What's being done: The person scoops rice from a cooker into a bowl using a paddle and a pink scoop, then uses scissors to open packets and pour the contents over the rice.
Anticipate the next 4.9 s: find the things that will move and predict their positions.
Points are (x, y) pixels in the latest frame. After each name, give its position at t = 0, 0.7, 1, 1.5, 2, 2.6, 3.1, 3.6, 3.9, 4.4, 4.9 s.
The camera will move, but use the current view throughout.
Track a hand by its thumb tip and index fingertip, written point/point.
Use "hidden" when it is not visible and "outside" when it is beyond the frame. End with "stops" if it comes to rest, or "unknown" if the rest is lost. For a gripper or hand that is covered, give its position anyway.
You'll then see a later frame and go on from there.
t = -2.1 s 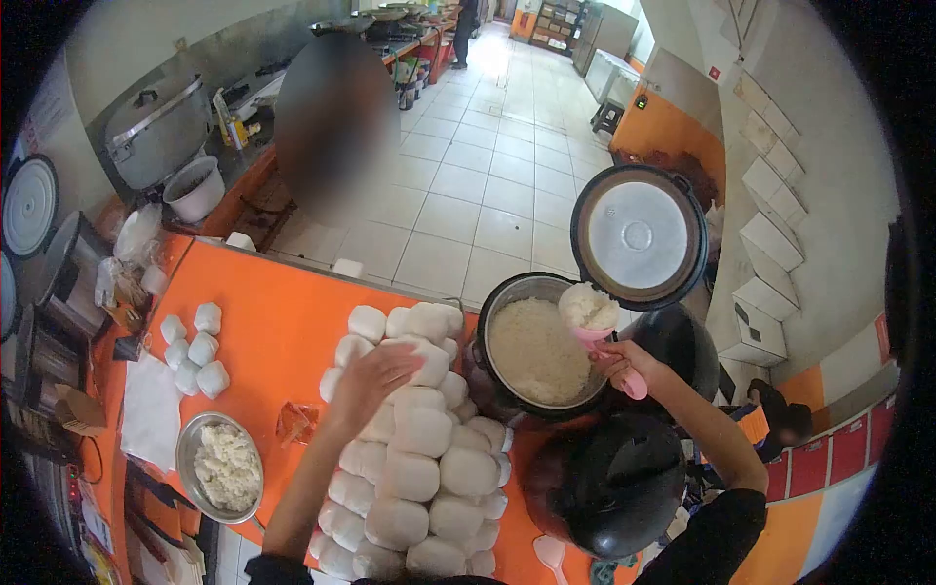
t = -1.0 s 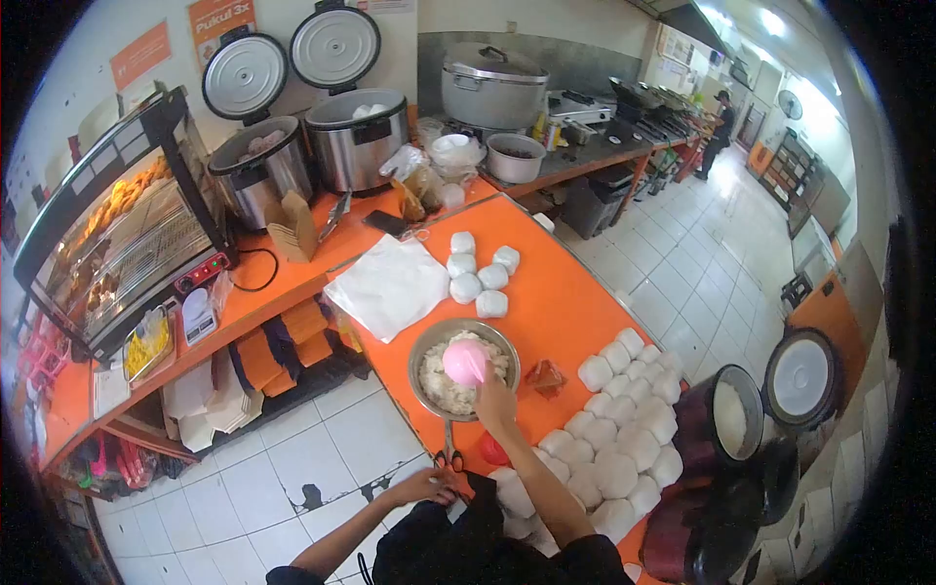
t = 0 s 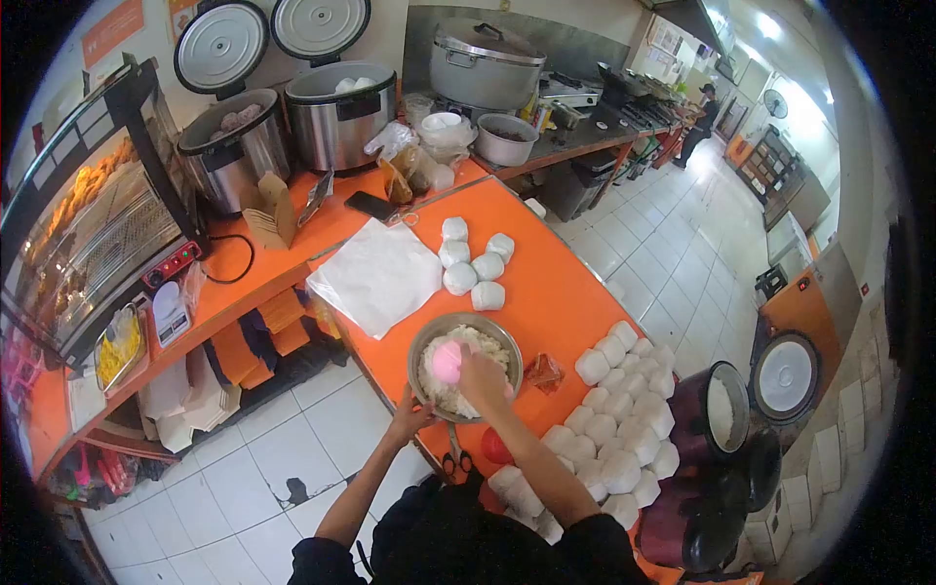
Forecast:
pink plastic scoop: (449, 363) (498, 367) (480, 405) (485, 390) (499, 382) (502, 391) (742, 411) (732, 402) (730, 404) (715, 405) (733, 398)
left hand: (432, 403)/(419, 378) (436, 403)/(415, 374) (438, 402)/(416, 374) (438, 403)/(421, 379) (422, 396)/(414, 379) (380, 381)/(380, 372) (535, 354)/(541, 346) (699, 407)/(706, 380) (703, 410)/(706, 378) (699, 403)/(704, 380) (698, 400)/(703, 376)
right hand: (462, 371)/(464, 351) (515, 375)/(509, 353) (492, 410)/(495, 390) (494, 397)/(496, 393) (515, 392)/(515, 399) (512, 407)/(511, 406) (746, 423)/(744, 416) (739, 411)/(746, 408) (730, 413)/(730, 416) (716, 417)/(718, 420) (736, 409)/(736, 413)

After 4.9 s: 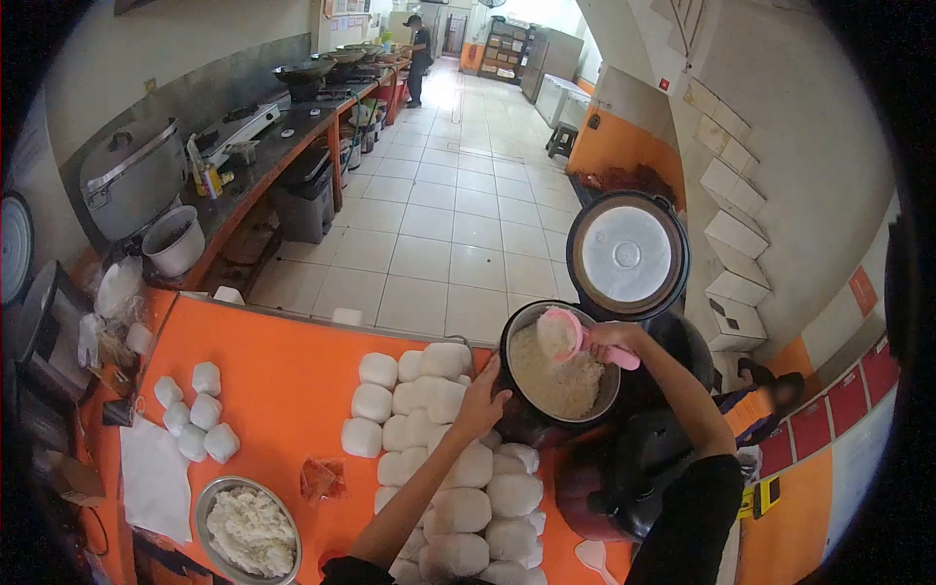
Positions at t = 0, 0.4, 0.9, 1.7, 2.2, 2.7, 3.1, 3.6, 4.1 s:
pink plastic scoop: (567, 336) (536, 364) (573, 363) (239, 538) (273, 528) (680, 221) (695, 238) (655, 406) (264, 549)
black rice cooker lid: (627, 254) (627, 254) (627, 254) (627, 254) (627, 254) (627, 254) (618, 248) (559, 360) (559, 360)
left hand: (508, 395)/(495, 359) (506, 398)/(496, 359) (473, 418)/(468, 384) outside outside outside outside outside (193, 517)/(193, 505)
right hand: (581, 346)/(585, 349) (544, 384)/(545, 385) (584, 383)/(591, 385) (261, 539)/(251, 525) (299, 550)/(295, 533) (678, 247)/(684, 246) (672, 259)/(677, 251) (662, 436)/(648, 422) (272, 558)/(281, 540)

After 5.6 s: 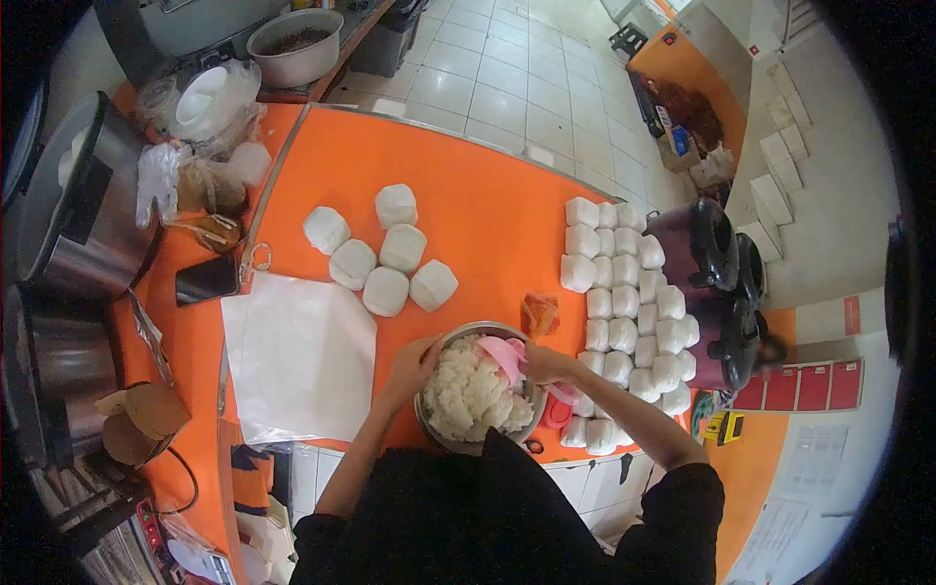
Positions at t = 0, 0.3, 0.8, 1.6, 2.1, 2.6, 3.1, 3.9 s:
pink plastic scoop: (506, 358) (486, 357) (506, 404) (533, 389) (510, 372) (486, 378) (503, 422) (539, 427)
steel bowl of rice: (478, 386) (480, 386) (479, 390) (478, 396) (478, 391) (475, 391) (479, 395) (465, 409)
left hand: (439, 344)/(442, 336) (443, 343)/(445, 336) (443, 345)/(447, 338) (433, 365)/(436, 349) (432, 364)/(438, 348) (429, 364)/(434, 349) (432, 367)/(437, 355) (407, 394)/(412, 379)
right hand: (517, 369)/(519, 354) (505, 364)/(500, 340) (525, 430)/(536, 394) (539, 406)/(554, 397) (517, 381)/(524, 390) (510, 382)/(501, 351) (511, 446)/(518, 410) (545, 452)/(566, 424)

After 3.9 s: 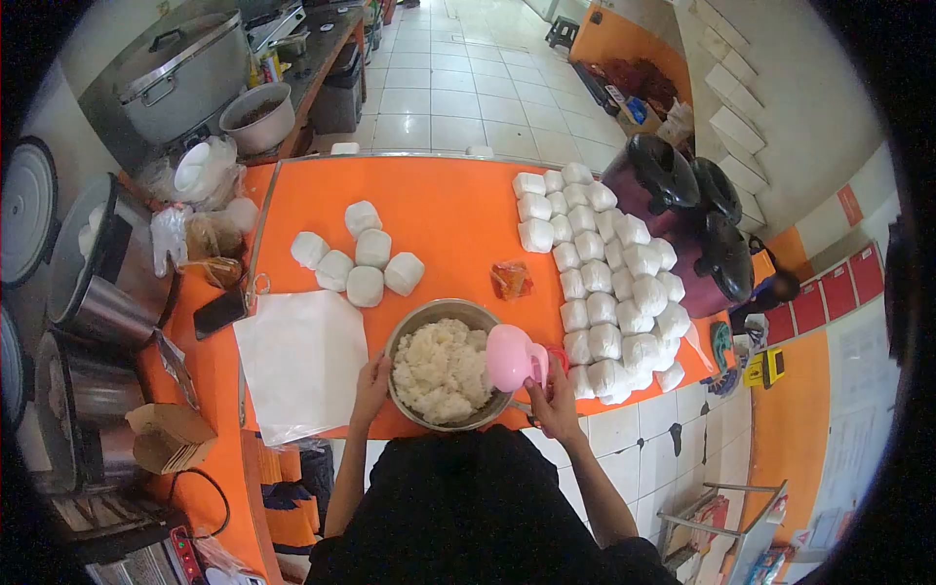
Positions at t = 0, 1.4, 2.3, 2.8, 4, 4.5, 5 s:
steel bowl of rice: (448, 364) (428, 367) stops
black-handled scissors: (528, 412) (528, 412) (532, 414) (571, 413) (484, 402) (484, 404) (482, 392)
orange sauce packet: (510, 279) (518, 282) (383, 337) (390, 338) (415, 394) (422, 396) (427, 389)
left hand: (389, 357)/(396, 349) (463, 303)/(458, 282) (379, 349)/(383, 332) (370, 350)/(378, 339) (392, 383)/(400, 374) (401, 383)/(409, 375) (406, 377)/(414, 370)
right hand: (526, 381)/(540, 350) (519, 285)/(517, 279) (534, 421)/(541, 415) (580, 426)/(591, 422) (503, 418)/(502, 416) (502, 418)/(502, 416) (497, 408)/(503, 402)

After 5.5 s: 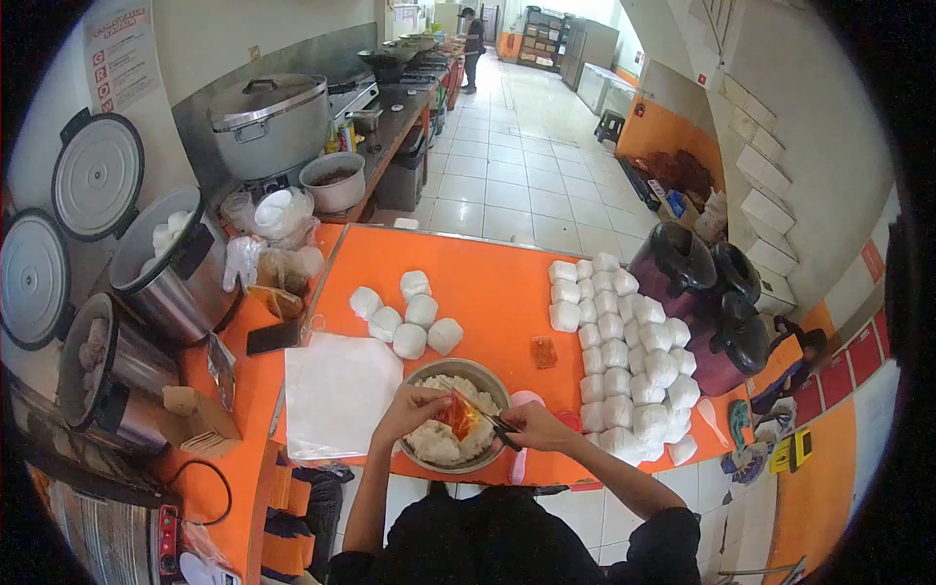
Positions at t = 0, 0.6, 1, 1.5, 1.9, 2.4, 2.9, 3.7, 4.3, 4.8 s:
black-handled scissors: (494, 421) (490, 414) (496, 410) (502, 407) (499, 413) (505, 424) (503, 426) (503, 426) (492, 443) (482, 465)
orange sauce packet: (461, 415) (455, 416) (442, 409) (443, 395) (440, 398) (434, 401) (440, 401) (441, 402) (427, 408) (424, 431)
left hand: (449, 400)/(455, 397) (451, 400)/(453, 403) (440, 394)/(445, 396) (433, 405)/(433, 392) (424, 402)/(425, 395) (424, 391)/(429, 385) (435, 392)/(439, 388) (434, 388)/(441, 384) (421, 415)/(415, 400) (409, 442)/(405, 435)
right hand: (500, 437)/(506, 435) (496, 427)/(494, 420) (496, 419)/(496, 417) (509, 420)/(502, 418) (502, 425)/(503, 422) (502, 435)/(512, 437) (499, 436)/(512, 443) (499, 434)/(506, 440) (494, 451)/(501, 456) (483, 477)/(493, 476)

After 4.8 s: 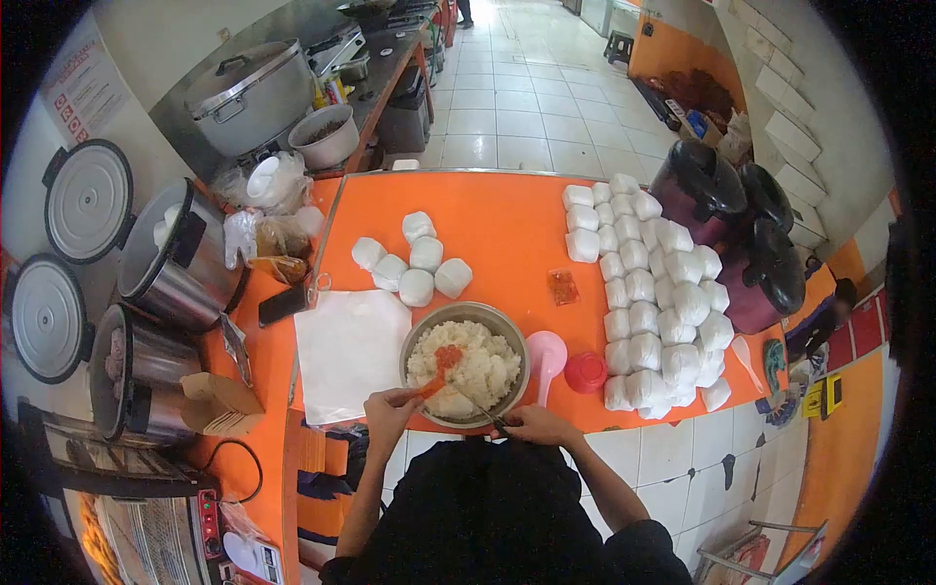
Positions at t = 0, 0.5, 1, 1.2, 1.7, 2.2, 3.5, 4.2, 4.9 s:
black-handled scissors: (494, 420) (493, 426) (493, 420) (493, 421) (492, 424) (492, 421) (516, 418) (521, 417) (526, 424)
orange sauce packet: (431, 386) (430, 388) (438, 395) (438, 397) (433, 396) (434, 392) (426, 382) (425, 354) (412, 350)
left hand: (417, 400)/(412, 392) (420, 405)/(416, 393) (431, 404)/(424, 398) (430, 405)/(424, 397) (428, 404)/(420, 401) (429, 400)/(425, 392) (419, 391)/(413, 387) (413, 363)/(409, 352) (401, 360)/(399, 352)
right hand: (494, 434)/(508, 431) (492, 437)/(497, 429) (493, 438)/(494, 432) (496, 440)/(501, 435) (495, 441)/(501, 438) (495, 438)/(498, 434) (508, 423)/(514, 426) (514, 423)/(519, 425) (521, 431)/(526, 435)

